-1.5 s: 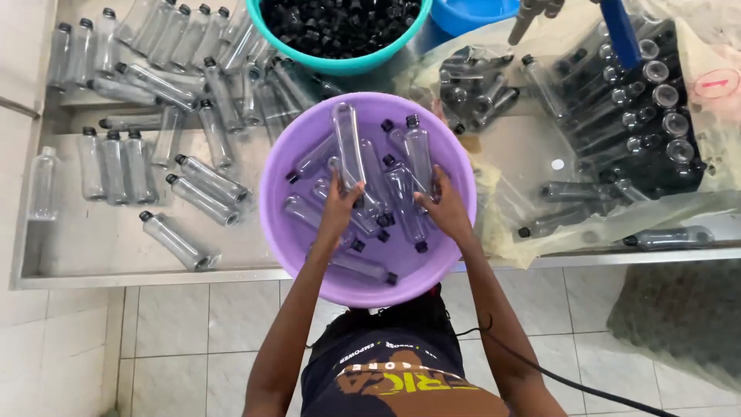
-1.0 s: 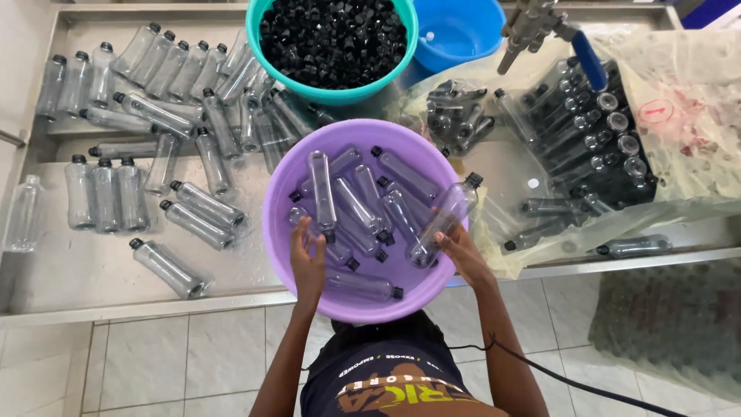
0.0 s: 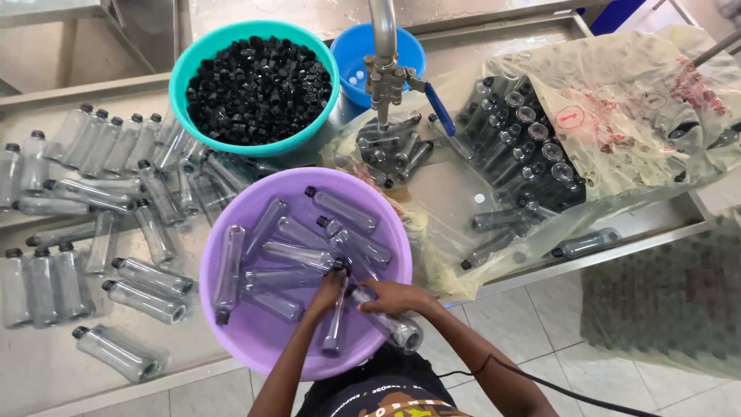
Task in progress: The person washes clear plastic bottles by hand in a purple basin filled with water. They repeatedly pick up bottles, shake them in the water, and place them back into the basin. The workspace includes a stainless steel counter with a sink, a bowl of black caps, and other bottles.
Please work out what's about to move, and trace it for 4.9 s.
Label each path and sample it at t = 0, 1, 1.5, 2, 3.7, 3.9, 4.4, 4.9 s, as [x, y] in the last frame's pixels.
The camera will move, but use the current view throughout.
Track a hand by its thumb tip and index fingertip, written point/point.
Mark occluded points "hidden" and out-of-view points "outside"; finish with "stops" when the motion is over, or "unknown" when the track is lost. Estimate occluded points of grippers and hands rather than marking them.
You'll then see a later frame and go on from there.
clear plastic bottle with black neck: [388, 319] [357, 309] [350, 300] [343, 304] [346, 305] [350, 308] [371, 324] [346, 285]
clear plastic bottle with black neck: [336, 319] [340, 315] [331, 311] [322, 308] [324, 311] [322, 312] [314, 333] [294, 294]
left hand: [343, 267]/[348, 267] [329, 277]/[327, 267] [328, 271]/[324, 261] [320, 268]/[314, 254] [325, 267]/[320, 258] [330, 270]/[320, 259] [324, 276]/[327, 271] [291, 251]/[312, 263]
right hand: [357, 314]/[358, 287] [350, 291]/[351, 282] [353, 268]/[354, 267] [341, 250]/[339, 260] [324, 263]/[324, 256] [328, 275]/[327, 266] [347, 272]/[344, 259] [341, 252]/[330, 253]

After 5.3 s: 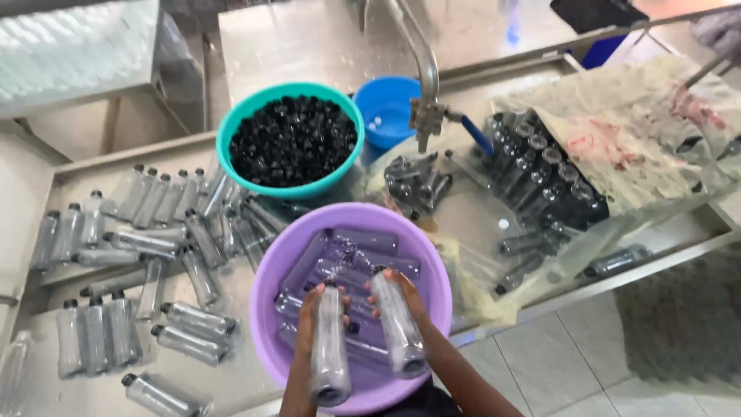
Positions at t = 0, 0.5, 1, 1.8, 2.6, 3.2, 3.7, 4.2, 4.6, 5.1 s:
clear plastic bottle with black neck: [397, 323] [393, 299] [406, 295] [409, 320] [383, 325] [378, 277] [396, 298] [383, 287] [374, 284] [366, 257]
clear plastic bottle with black neck: [330, 344] [329, 310] [348, 322] [337, 308] hidden hidden hidden hidden hidden hidden
left hand: [321, 285]/[340, 289] [323, 272]/[339, 276] [344, 283]/[323, 272] [416, 309]/[420, 309] [373, 294]/[379, 300] [380, 267]/[403, 277] [375, 252]/[376, 263] [365, 252]/[369, 261] [381, 268]/[378, 274] [373, 238]/[370, 246]
right hand: [383, 271]/[364, 282] [383, 256]/[366, 271] [400, 260]/[380, 269] [404, 254]/[406, 253] [375, 273]/[378, 273] [382, 310]/[390, 281] [411, 302]/[401, 304] [394, 327]/[388, 285] [387, 240]/[383, 239] [382, 259]/[375, 263]

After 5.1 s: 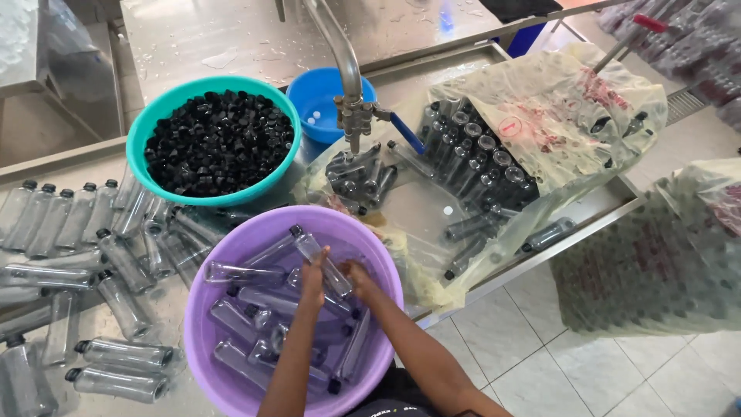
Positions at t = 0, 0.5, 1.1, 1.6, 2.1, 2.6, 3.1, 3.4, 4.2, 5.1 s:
clear plastic bottle with black neck: [322, 263] [309, 292] [321, 286] [338, 302] [333, 304] [328, 293] [316, 274] [305, 277] [272, 282] [319, 270]
left hand: [328, 243]/[325, 251] [317, 273]/[307, 281] [306, 255]/[314, 270] [327, 269]/[345, 281] [325, 273]/[337, 289] [309, 267]/[327, 266] [301, 244]/[325, 251] [306, 255]/[317, 261] [295, 274]/[259, 287] [308, 270]/[318, 261]
right hand: [340, 262]/[333, 266] [342, 256]/[333, 257] [309, 275]/[303, 271] [313, 256]/[314, 255] [339, 262]/[335, 264] [311, 268]/[305, 272] [323, 323]/[312, 288] [331, 294]/[320, 267] [325, 264]/[328, 268] [304, 265]/[315, 241]

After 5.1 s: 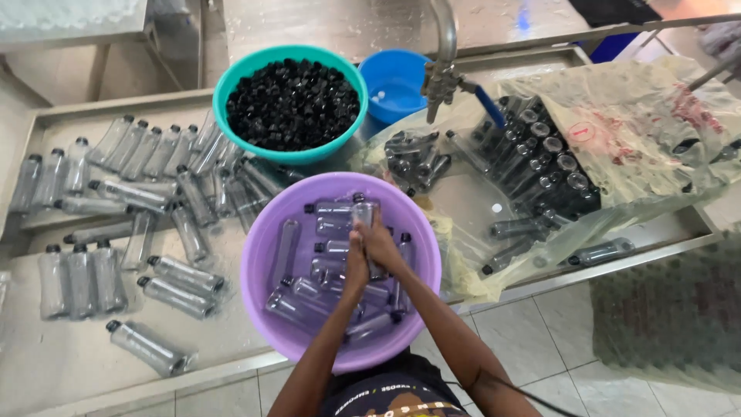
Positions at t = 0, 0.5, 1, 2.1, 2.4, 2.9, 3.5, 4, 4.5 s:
clear plastic bottle with black neck: [366, 235] [347, 250] [344, 252] [348, 244] [290, 233] [185, 240] [202, 236] stops
clear plastic bottle with black neck: [403, 276] [403, 276] [403, 276] [392, 262] [386, 271] [365, 259] [338, 248] [345, 244] [351, 243]
left hand: [356, 232]/[364, 228] [349, 248]/[359, 252] [348, 240]/[347, 247] [333, 228]/[359, 232] [276, 224]/[290, 222] [194, 231]/[171, 238] [228, 254]/[212, 238] [240, 258]/[235, 243] [240, 261]/[237, 244]
right hand: [352, 229]/[364, 211] [363, 216]/[362, 221] [368, 240]/[362, 243] [384, 239]/[389, 223] [371, 247]/[388, 227] [370, 239]/[388, 223] [354, 242]/[373, 230] [351, 241]/[365, 229] [350, 241]/[365, 223]

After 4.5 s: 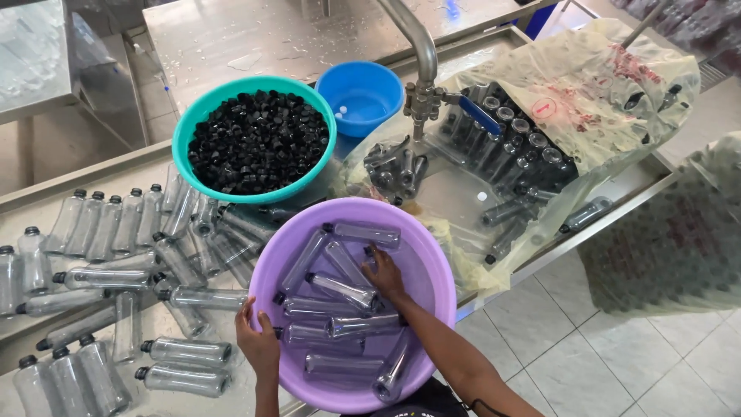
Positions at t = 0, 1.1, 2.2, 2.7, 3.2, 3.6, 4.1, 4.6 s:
clear plastic bottle with black neck: [380, 272] [375, 276] [422, 264] [401, 267] [370, 282] [378, 301] [358, 283] [356, 264]
left hand: [259, 315]/[251, 298] [253, 317]/[248, 301] [262, 306]/[258, 291] [258, 313]/[255, 298] [256, 317]/[255, 301] [291, 301]/[286, 289] [348, 260]/[370, 270] [346, 236]/[357, 244]
right hand: [361, 262]/[370, 239] [363, 269]/[370, 238] [401, 237]/[381, 235] [389, 242]/[375, 246] [376, 251]/[363, 261] [372, 247]/[356, 256] [352, 222]/[357, 220] [371, 250]/[365, 251]

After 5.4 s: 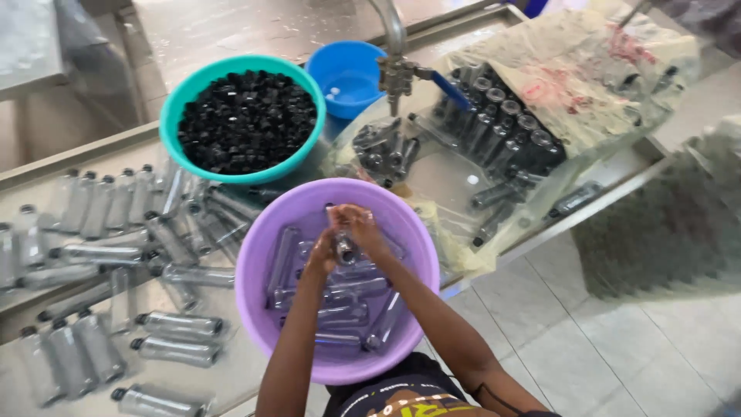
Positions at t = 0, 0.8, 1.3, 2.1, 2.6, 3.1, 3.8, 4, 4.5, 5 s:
clear plastic bottle with black neck: [343, 240] [310, 240] [316, 235] [327, 237] [330, 225] [330, 236] [332, 227] [337, 230] [338, 240] [331, 233]
left hand: [335, 223]/[345, 224] [303, 223]/[315, 226] [304, 215]/[311, 213] [312, 216]/[329, 220] [323, 210]/[338, 214] [317, 216]/[322, 224] [311, 202]/[322, 206] [319, 200]/[321, 203] [315, 203]/[317, 210] [293, 220]/[306, 225]
right hand: [346, 210]/[339, 209] [348, 215]/[346, 212] [310, 231]/[305, 222] [335, 235]/[327, 218] [344, 243]/[348, 241] [349, 210]/[343, 210] [339, 252]/[335, 220] [344, 259]/[348, 224] [346, 268]/[346, 235] [336, 217]/[335, 218]

